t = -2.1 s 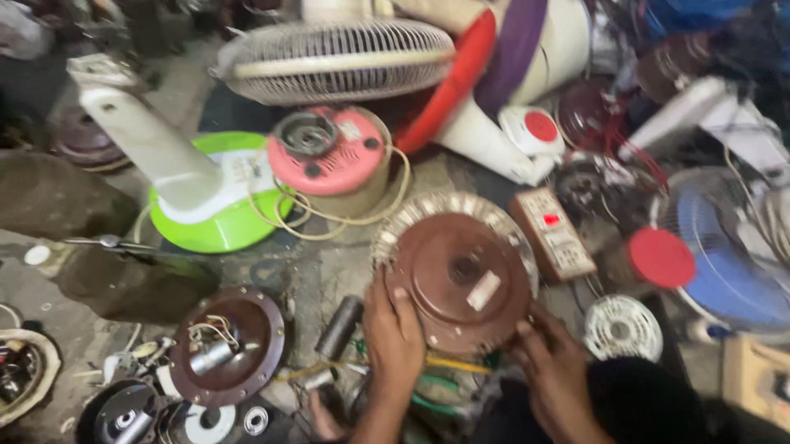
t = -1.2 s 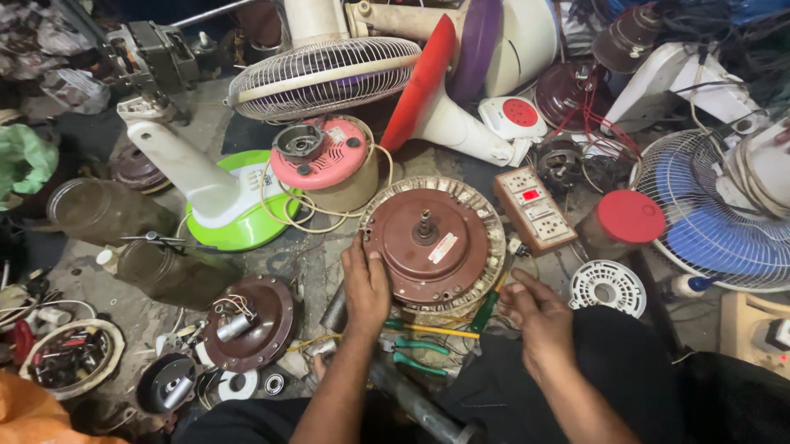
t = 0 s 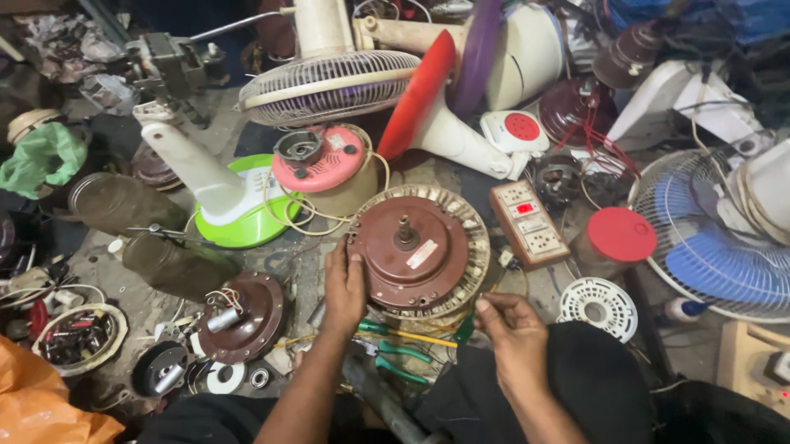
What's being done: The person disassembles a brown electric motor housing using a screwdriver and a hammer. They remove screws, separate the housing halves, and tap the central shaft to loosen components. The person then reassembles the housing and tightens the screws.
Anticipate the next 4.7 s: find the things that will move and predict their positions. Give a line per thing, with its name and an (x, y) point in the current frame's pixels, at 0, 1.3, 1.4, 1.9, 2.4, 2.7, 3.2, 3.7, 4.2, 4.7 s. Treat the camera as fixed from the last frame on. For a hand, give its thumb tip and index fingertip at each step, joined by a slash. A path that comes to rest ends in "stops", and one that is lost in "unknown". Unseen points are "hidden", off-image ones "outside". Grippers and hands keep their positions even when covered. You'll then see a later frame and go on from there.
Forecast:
brown fan motor housing: (407, 252) (466, 256) (466, 255) (469, 262) (470, 262) (468, 262) (448, 254) (437, 250) (485, 279) (458, 297)
metal rod hammer with round head: (385, 402) (509, 345) (539, 278) (507, 244) (540, 224) (519, 246) outside (400, 407) stops
left hand: (355, 252)/(342, 232) (410, 263)/(396, 242) (410, 265)/(396, 245) (412, 270)/(395, 249) (408, 272)/(394, 251) (406, 266)/(395, 247) (378, 281)/(374, 270) (392, 255)/(388, 253) (426, 299)/(410, 270) (394, 307)/(391, 283)
right hand: (483, 304)/(485, 299) (563, 388)/(562, 362) (577, 335)/(582, 310) (573, 277)/(574, 246) (577, 271)/(582, 236) (578, 285)/(582, 251) outside/(495, 436) (504, 250)/(499, 267) (563, 284)/(551, 276) (533, 305)/(536, 277)

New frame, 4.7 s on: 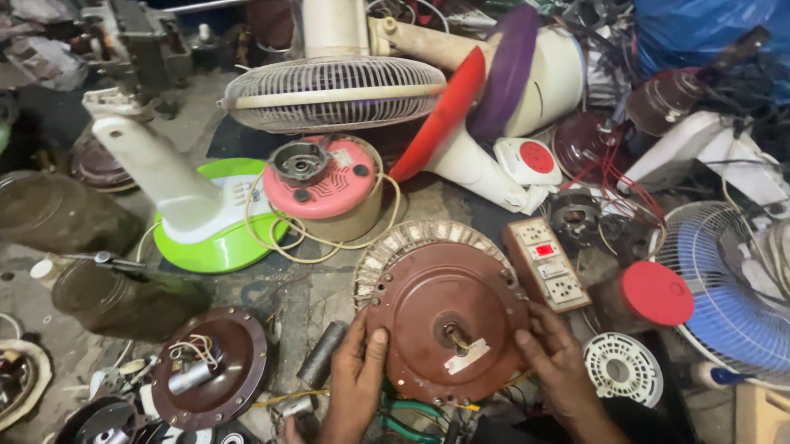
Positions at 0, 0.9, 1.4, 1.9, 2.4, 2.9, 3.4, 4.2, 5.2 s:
brown fan motor housing: (447, 323) (456, 322) (431, 290) (431, 286) (429, 300) (417, 315) (426, 314) (443, 305) (431, 286)
left hand: (380, 333)/(376, 305) (384, 326)/(377, 305) (355, 272)/(373, 293) (355, 267)/(373, 283) (354, 276)/(359, 264) (340, 293)/(348, 267) (352, 283)/(354, 259) (381, 270)/(383, 252) (415, 386)/(414, 354)
right hand: (521, 334)/(524, 303) (528, 294)/(522, 296) (499, 250)/(487, 258) (497, 247)/(486, 256) (502, 277)/(489, 260) (490, 345)/(501, 286) (501, 349)/(515, 295) (512, 334)/(519, 297) (423, 420)/(420, 387)

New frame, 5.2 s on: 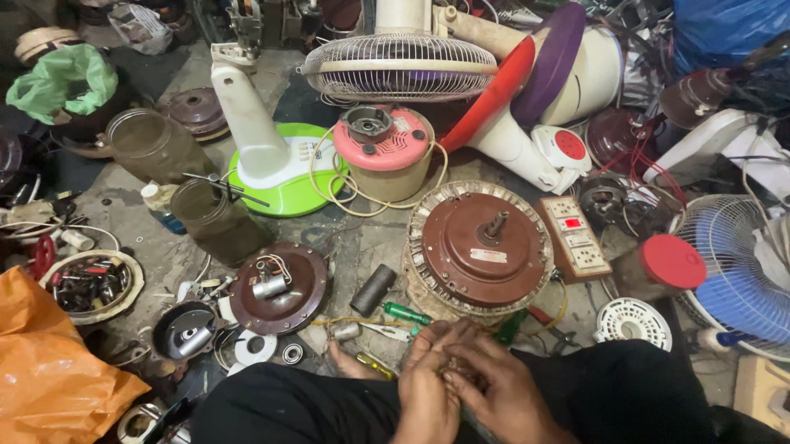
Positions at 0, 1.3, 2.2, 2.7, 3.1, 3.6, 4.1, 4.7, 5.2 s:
green-handled screwdriver with yellow shaft: (512, 324) (512, 324) (512, 324) (512, 324) (512, 324) (512, 324) (537, 322) (556, 320) (512, 245)
left hand: (445, 350)/(445, 322) (413, 319)/(424, 300) (310, 307)/(316, 285) (400, 313)/(400, 311) (394, 303)/(400, 288) (399, 299)/(403, 287) (449, 292)/(436, 247) (468, 294)/(432, 228) (467, 292)/(434, 229)
right hand: (452, 379)/(451, 348) (467, 291)/(471, 282) (470, 293)/(477, 288) (450, 287)/(459, 281) (433, 288)/(443, 279) (442, 278)/(455, 276) (510, 322)/(501, 318) (554, 341)/(548, 303) (537, 259)/(562, 206)

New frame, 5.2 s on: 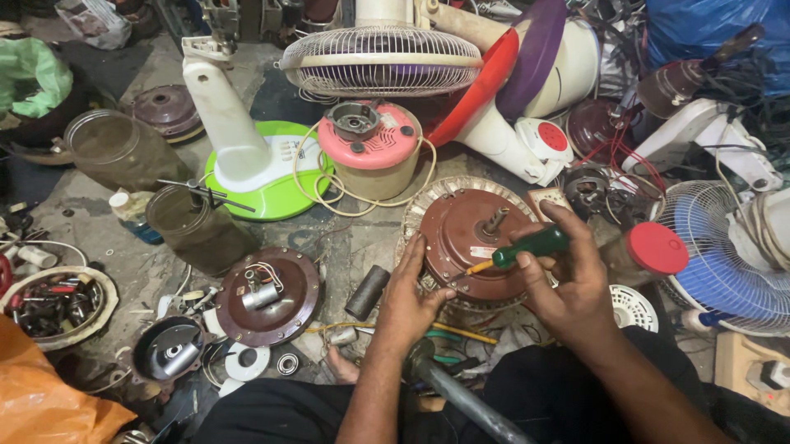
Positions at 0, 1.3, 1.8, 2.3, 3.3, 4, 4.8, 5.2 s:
brown fan motor housing: (478, 244) (478, 244) (478, 244) (478, 244) (478, 244) (481, 247) (449, 257) (450, 257)
green-handled screwdriver with yellow shaft: (506, 257) (482, 256) (493, 256) (495, 250) (644, 282) (561, 309) (547, 303) (546, 306)
left hand: (454, 293)/(418, 232) (457, 296)/(432, 241) (456, 300)/(462, 278) (457, 300)/(460, 277) (390, 249)/(390, 245) (437, 259)/(414, 244) (411, 268)/(426, 254) (407, 263)/(428, 254)
right hand: (522, 259)/(545, 207) (490, 256)/(496, 200) (500, 248)/(509, 200) (510, 252)/(514, 197) (707, 275)/(718, 259) (531, 259)/(530, 261) (486, 317)/(505, 251) (488, 314)/(511, 251)

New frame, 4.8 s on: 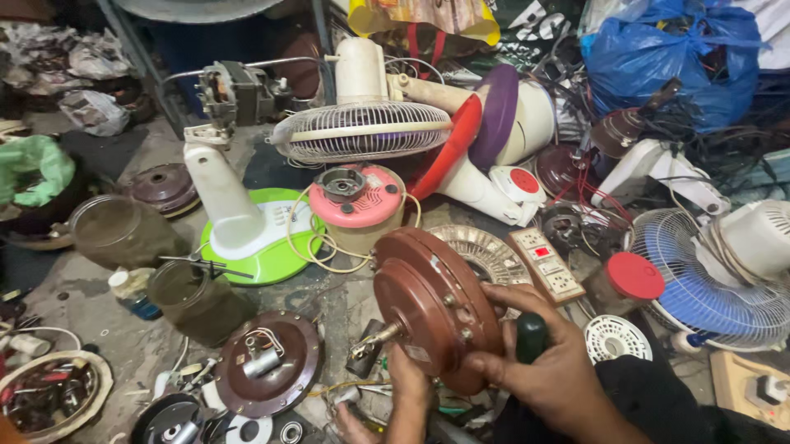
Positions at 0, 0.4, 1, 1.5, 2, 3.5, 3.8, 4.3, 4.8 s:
brown fan motor housing: (434, 308) (437, 307) (460, 295) (515, 316) (511, 318) (478, 306) (481, 291) (483, 300) (483, 300)
green-handled screwdriver with yellow shaft: (528, 345) (532, 347) (561, 349) (588, 355) (586, 352) (562, 333) (564, 309) (569, 350) (568, 350)
left hand: (404, 320)/(417, 304) (400, 315)/(419, 304) (394, 315)/(405, 296) (465, 347)/(433, 308) (462, 348)/(428, 305) (433, 307)/(466, 303) (429, 309)/(451, 329) (430, 314)/(443, 337) (430, 309)/(444, 335)
right hand: (479, 364)/(489, 296) (481, 361)/(494, 295) (543, 313)/(542, 278) (602, 300)/(581, 314) (597, 301)/(575, 305) (518, 340)/(531, 268) (537, 272)/(533, 251) (551, 282)/(538, 296) (553, 282)/(543, 301)

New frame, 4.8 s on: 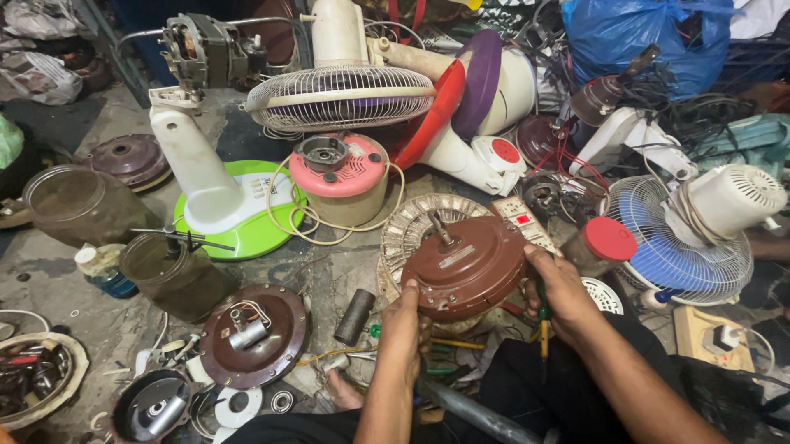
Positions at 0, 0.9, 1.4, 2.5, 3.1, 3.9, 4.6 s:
brown fan motor housing: (464, 268) (461, 266) (465, 267) (452, 268) (434, 276) (421, 280) (446, 302)
green-handled screwdriver with yellow shaft: (543, 314) (543, 313) (543, 313) (520, 329) (500, 320) (484, 323) (516, 348)
left hand: (409, 278)/(423, 304) (408, 278)/(418, 304) (410, 277)/(427, 301) (427, 294)/(392, 270) (444, 325)/(369, 278) (380, 238)/(362, 226) (304, 307)/(307, 306)
right hand: (530, 249)/(520, 267) (524, 246)/(515, 262) (533, 248)/(521, 267) (512, 268)/(509, 265) (491, 265)/(480, 256) (477, 266)/(473, 265) (510, 287)/(502, 289)

